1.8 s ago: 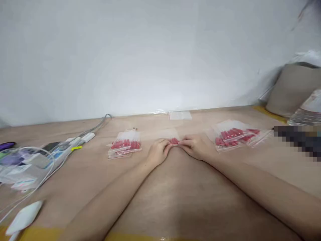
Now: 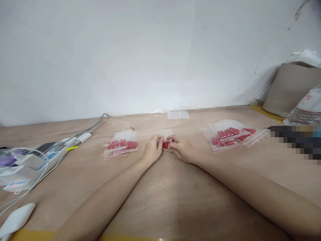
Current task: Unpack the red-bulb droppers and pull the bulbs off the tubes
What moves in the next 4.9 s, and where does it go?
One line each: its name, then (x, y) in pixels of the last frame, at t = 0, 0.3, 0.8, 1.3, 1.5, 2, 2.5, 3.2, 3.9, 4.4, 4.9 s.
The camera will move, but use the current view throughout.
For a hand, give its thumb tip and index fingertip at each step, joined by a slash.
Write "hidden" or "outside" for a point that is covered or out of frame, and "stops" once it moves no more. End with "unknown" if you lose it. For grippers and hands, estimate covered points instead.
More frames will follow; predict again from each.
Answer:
clear zip bag: (166, 139) (169, 151) (167, 148) (167, 148) (166, 146) (165, 146) (166, 145) (166, 146) (162, 143) stops
bunch of three red-bulb droppers: hidden hidden hidden hidden hidden (167, 145) (168, 145) (184, 138) (194, 139) (191, 138) (190, 138)
left hand: (162, 139)/(164, 140) (166, 143)/(166, 135) (168, 155)/(172, 143) (168, 153)/(171, 141) (167, 151)/(169, 139) (167, 151)/(168, 139) (167, 151)/(167, 140) (166, 151)/(165, 140) (163, 148)/(163, 141) (163, 148)/(163, 141) (163, 152)/(164, 140)
right hand: (171, 149)/(169, 151) (180, 149)/(182, 153) (176, 145)/(174, 144) (177, 145)/(170, 144) (174, 148)/(168, 140) (170, 152)/(171, 145) (170, 152)/(170, 146) (185, 140)/(184, 138) (194, 145)/(190, 138) (191, 144)/(189, 138) (173, 142)/(171, 144)

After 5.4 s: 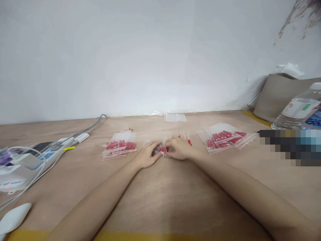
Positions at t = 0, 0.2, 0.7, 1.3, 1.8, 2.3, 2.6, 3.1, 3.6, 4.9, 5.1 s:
clear zip bag: (158, 148) (158, 148) (160, 148) (159, 144) (157, 143) (151, 141) (148, 140) (140, 141) stops
clear zip bag: (118, 141) (118, 141) (118, 141) (118, 141) (118, 141) (118, 141) (118, 141) (116, 141) (114, 130) (167, 140) (166, 140)
pair of red-bulb droppers: (166, 149) (166, 148) (170, 144) (199, 136) (195, 139) (193, 137) (192, 136) (190, 134) stops
left hand: (162, 152)/(164, 143) (163, 153)/(164, 143) (163, 153)/(164, 142) (162, 148)/(160, 143) (165, 150)/(165, 141) (158, 141)/(154, 137) (155, 145)/(157, 141) (138, 144)/(137, 133) (107, 126)/(111, 124) (168, 149)/(168, 152) (168, 151)/(168, 152)
right hand: (166, 154)/(166, 154) (166, 154)/(167, 151) (171, 149)/(169, 145) (203, 139)/(196, 136) (194, 145)/(189, 137) (179, 140)/(176, 135) (181, 142)/(178, 136) (184, 148)/(180, 143) (184, 150)/(180, 148) (175, 149)/(174, 150) (175, 149)/(173, 151)

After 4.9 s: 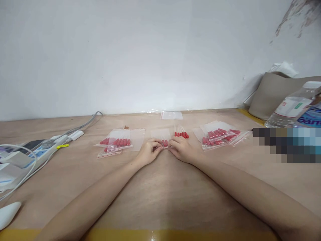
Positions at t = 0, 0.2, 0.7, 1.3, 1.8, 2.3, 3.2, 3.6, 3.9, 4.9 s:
clear zip bag: (161, 138) (161, 138) (160, 138) (163, 148) (167, 154) (164, 153) stops
bunch of three red-bulb droppers: hidden hidden hidden hidden hidden hidden (167, 152) (167, 152) (173, 150) (190, 131)
left hand: (163, 147)/(164, 150) (163, 149)/(163, 149) (165, 147)/(166, 150) (160, 142)/(163, 138) (164, 159)/(167, 151) (164, 158)/(167, 149) (163, 158)/(166, 149) stops
right hand: (170, 147)/(169, 148) (170, 147)/(169, 149) (169, 146)/(169, 149) (176, 156)/(176, 157) (175, 148)/(170, 145) (176, 159)/(169, 146) (172, 153)/(168, 150) (170, 153)/(168, 151) (173, 150)/(175, 148) (193, 135)/(190, 129)

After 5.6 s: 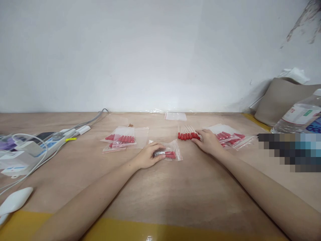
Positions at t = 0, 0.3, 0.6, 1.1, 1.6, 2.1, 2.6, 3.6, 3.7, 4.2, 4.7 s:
clear zip bag: (167, 151) (167, 151) (166, 153) (167, 153) (167, 152) (165, 150) (163, 146) (139, 136) stops
clear zip bag: (124, 137) (124, 137) (124, 137) (124, 137) (124, 137) (124, 137) (124, 137) (124, 136) (124, 135) (109, 121) (167, 164)
pair of red-bulb droppers: (168, 155) (168, 154) (168, 155) (170, 155) (178, 147) (184, 117) (174, 133) stops
left hand: (165, 156)/(167, 149) (166, 157)/(168, 148) (166, 158)/(169, 147) (166, 159)/(169, 147) (165, 159)/(167, 148) (163, 152)/(167, 149) (162, 150)/(165, 144) (132, 130)/(125, 125) (126, 130)/(118, 127) (108, 114)/(105, 114) (177, 152)/(176, 150)
right hand: (193, 138)/(194, 134) (183, 148)/(182, 147) (175, 160)/(174, 154) (175, 159)/(179, 154) (182, 149)/(182, 146) (189, 118)/(187, 115) (175, 138)/(171, 137) (184, 147)/(181, 147) (184, 147)/(181, 147) (184, 147)/(181, 148) (181, 171)/(172, 156)

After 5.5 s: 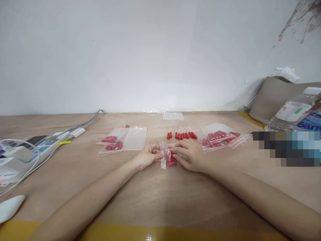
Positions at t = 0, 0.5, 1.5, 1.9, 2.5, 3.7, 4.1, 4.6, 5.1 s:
clear zip bag: (172, 155) (174, 161) (178, 164) (178, 162) (177, 156) (175, 153) stops
bunch of three red-bulb droppers: hidden hidden hidden hidden (170, 155) (140, 121) (162, 128) (166, 132) (168, 133)
left hand: (169, 155)/(166, 150) (170, 159)/(168, 157) (164, 160)/(167, 160) (164, 160)/(172, 157) (170, 162)/(171, 155) (139, 122)/(137, 120) (165, 135)/(166, 133) (169, 135)/(165, 133) (162, 145)/(163, 147)
right hand: (175, 156)/(170, 152) (168, 153)/(166, 157) (171, 155)/(168, 157) (184, 176)/(178, 157) (181, 162)/(177, 154) (185, 159)/(177, 153) stops

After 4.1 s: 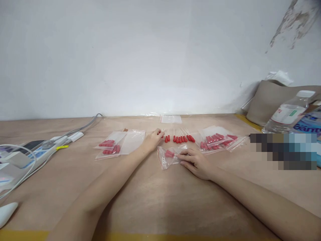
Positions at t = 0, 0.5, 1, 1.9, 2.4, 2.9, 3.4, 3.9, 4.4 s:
bunch of three red-bulb droppers: (160, 132) (164, 136) stops
red-bulb dropper: hidden hidden hidden (169, 160) (139, 140) (151, 132) (160, 137) stops
red-bulb dropper: hidden hidden hidden hidden (155, 154) (153, 161) (153, 161) (141, 151) (153, 132)
left hand: (163, 138)/(164, 137) (167, 138)/(163, 136) (160, 149)/(161, 150) (167, 164)/(167, 159) (135, 139)/(132, 136) (151, 133)/(152, 132) (158, 138)/(157, 137) (137, 152)/(136, 151) (155, 135)/(152, 135)
right hand: (183, 163)/(175, 155) (183, 163)/(175, 156) (183, 163)/(174, 157) (182, 165)/(175, 160) (181, 164)/(175, 158) (182, 165)/(176, 158) (182, 165)/(176, 158) (182, 167)/(176, 157) (181, 170)/(172, 158)

